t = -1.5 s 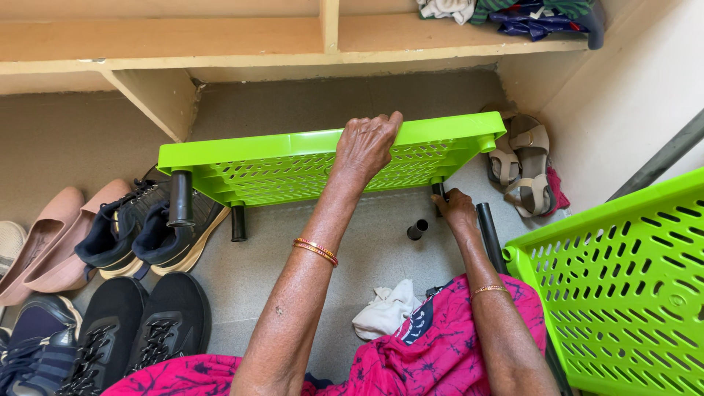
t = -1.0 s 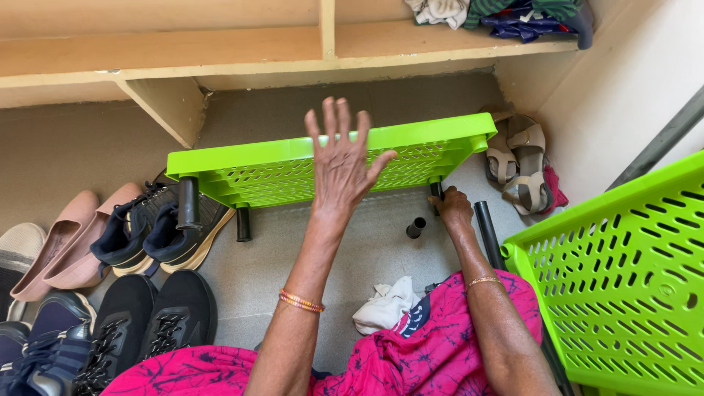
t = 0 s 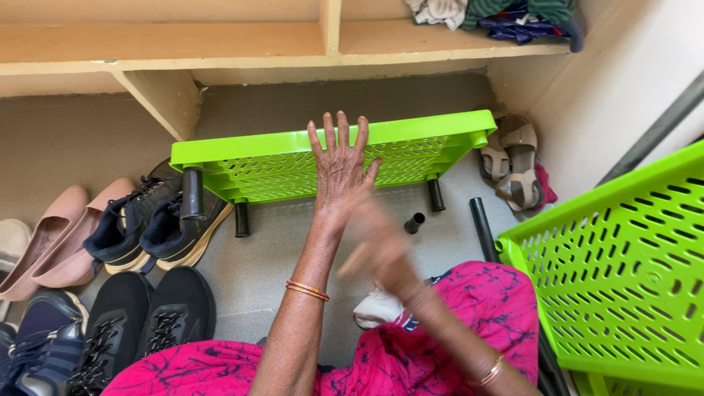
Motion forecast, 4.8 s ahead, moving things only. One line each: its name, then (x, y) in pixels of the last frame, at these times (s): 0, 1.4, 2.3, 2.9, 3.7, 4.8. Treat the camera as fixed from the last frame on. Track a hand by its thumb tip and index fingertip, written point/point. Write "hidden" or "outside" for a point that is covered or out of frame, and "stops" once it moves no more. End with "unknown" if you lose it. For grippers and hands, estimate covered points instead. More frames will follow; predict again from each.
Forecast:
green plastic rack shelf: (333, 162) (332, 158) (331, 157) (356, 171) (357, 161) (338, 154)
short black plastic leg: (436, 196) (435, 192) (435, 193) (440, 218) (426, 229) (426, 229)
short black plastic leg: (192, 194) (193, 184) (189, 181) (206, 185) (227, 189) (235, 181)
left hand: (380, 159)/(360, 117) (353, 160)/(361, 112) (350, 161)/(360, 111) (279, 126)/(240, 85) (218, 151)/(220, 140) (223, 150)/(232, 145)
right hand: (366, 233)/(361, 205) (431, 195)/(441, 199) (430, 196)/(443, 197) (432, 200)/(453, 194) (237, 189)/(242, 195) (221, 177)/(230, 180)

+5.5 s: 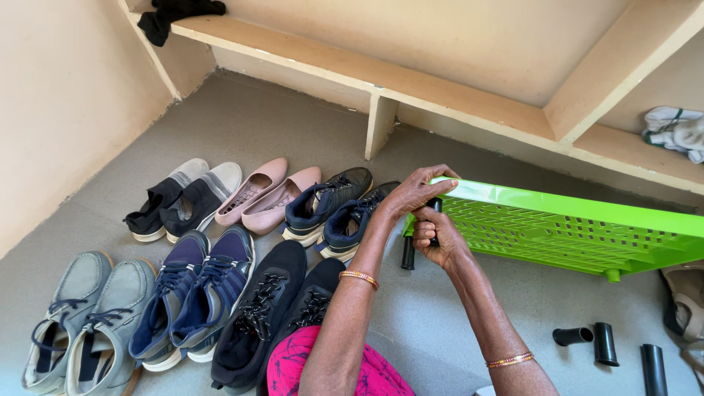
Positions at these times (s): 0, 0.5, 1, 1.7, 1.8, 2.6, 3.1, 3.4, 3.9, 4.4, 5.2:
green plastic rack shelf: (556, 231) (570, 238) (571, 232) (574, 238) (574, 239) (579, 242) (567, 246) (567, 237) (591, 248) (576, 238) (586, 249)
left hand: (455, 185)/(455, 183) (451, 179)/(450, 171) (450, 185)/(446, 180) (453, 183)/(450, 176) (453, 181)/(449, 176) (452, 176)/(433, 161) (473, 190)/(450, 176) (463, 195)/(450, 176) (448, 188)/(451, 171) stops
right hand: (417, 210)/(425, 215) (422, 204)/(423, 211) (425, 202)/(425, 211) (433, 205)/(428, 209) (438, 204)/(430, 208) (431, 203)/(422, 209) (453, 255)/(464, 224) (468, 246)/(460, 221) (451, 225)/(431, 226) (425, 213)/(420, 225) (436, 209)/(421, 215)

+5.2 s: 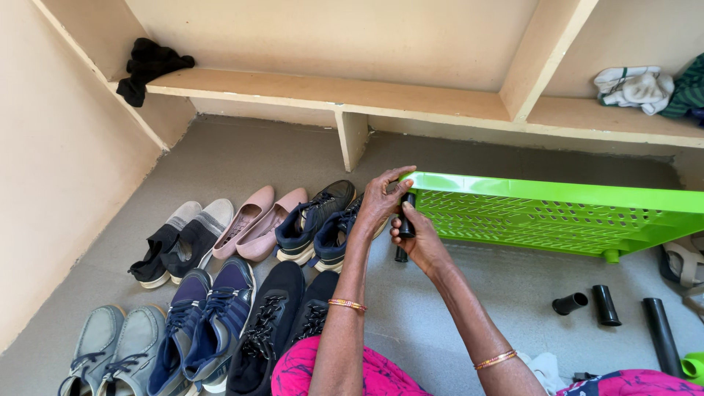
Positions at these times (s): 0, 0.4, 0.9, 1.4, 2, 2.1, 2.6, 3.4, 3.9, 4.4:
green plastic rack shelf: (550, 215) (549, 214) (550, 215) (548, 213) (550, 208) (549, 209) (549, 209) (546, 207) (546, 215) (518, 211)
short black plastic leg: (570, 304) (570, 304) (570, 304) (570, 304) (570, 304) (570, 304) (570, 304) (570, 304) (570, 304) (568, 285)
left hand: (413, 183)/(413, 168) (416, 181)/(415, 167) (419, 186)/(417, 169) (418, 185)/(414, 170) (412, 183)/(416, 165) (412, 183)/(415, 166) (412, 182)/(415, 167) (414, 187)/(412, 170) (407, 188)/(410, 172) (393, 187)/(400, 170)
right hand: (408, 203)/(397, 212) (401, 204)/(398, 223) (401, 202)/(398, 208) (398, 205)/(400, 217) (410, 202)/(398, 209) (407, 201)/(398, 211) (416, 198)/(401, 203) (405, 197)/(396, 211) (390, 292)/(383, 297) (540, 294)/(550, 282)

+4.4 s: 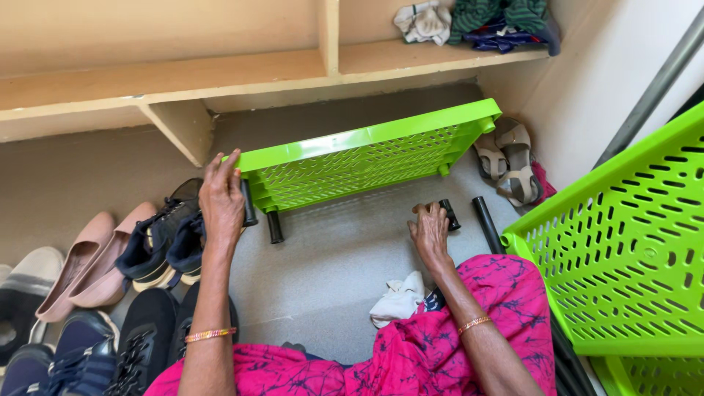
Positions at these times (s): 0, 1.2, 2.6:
green plastic rack shelf: (361, 160) (366, 148) (380, 155)
short black plastic leg: (449, 215) (467, 207) (478, 214)
short black plastic leg: (421, 210) hidden (446, 234)
short black plastic leg: (248, 204) (250, 193) (263, 197)
left hand: (234, 171)/(235, 151) (240, 160)/(238, 144) (254, 167)/(255, 144)
right hand: (411, 225)/(416, 211) (432, 220)/(431, 206) (395, 216)/(406, 206)

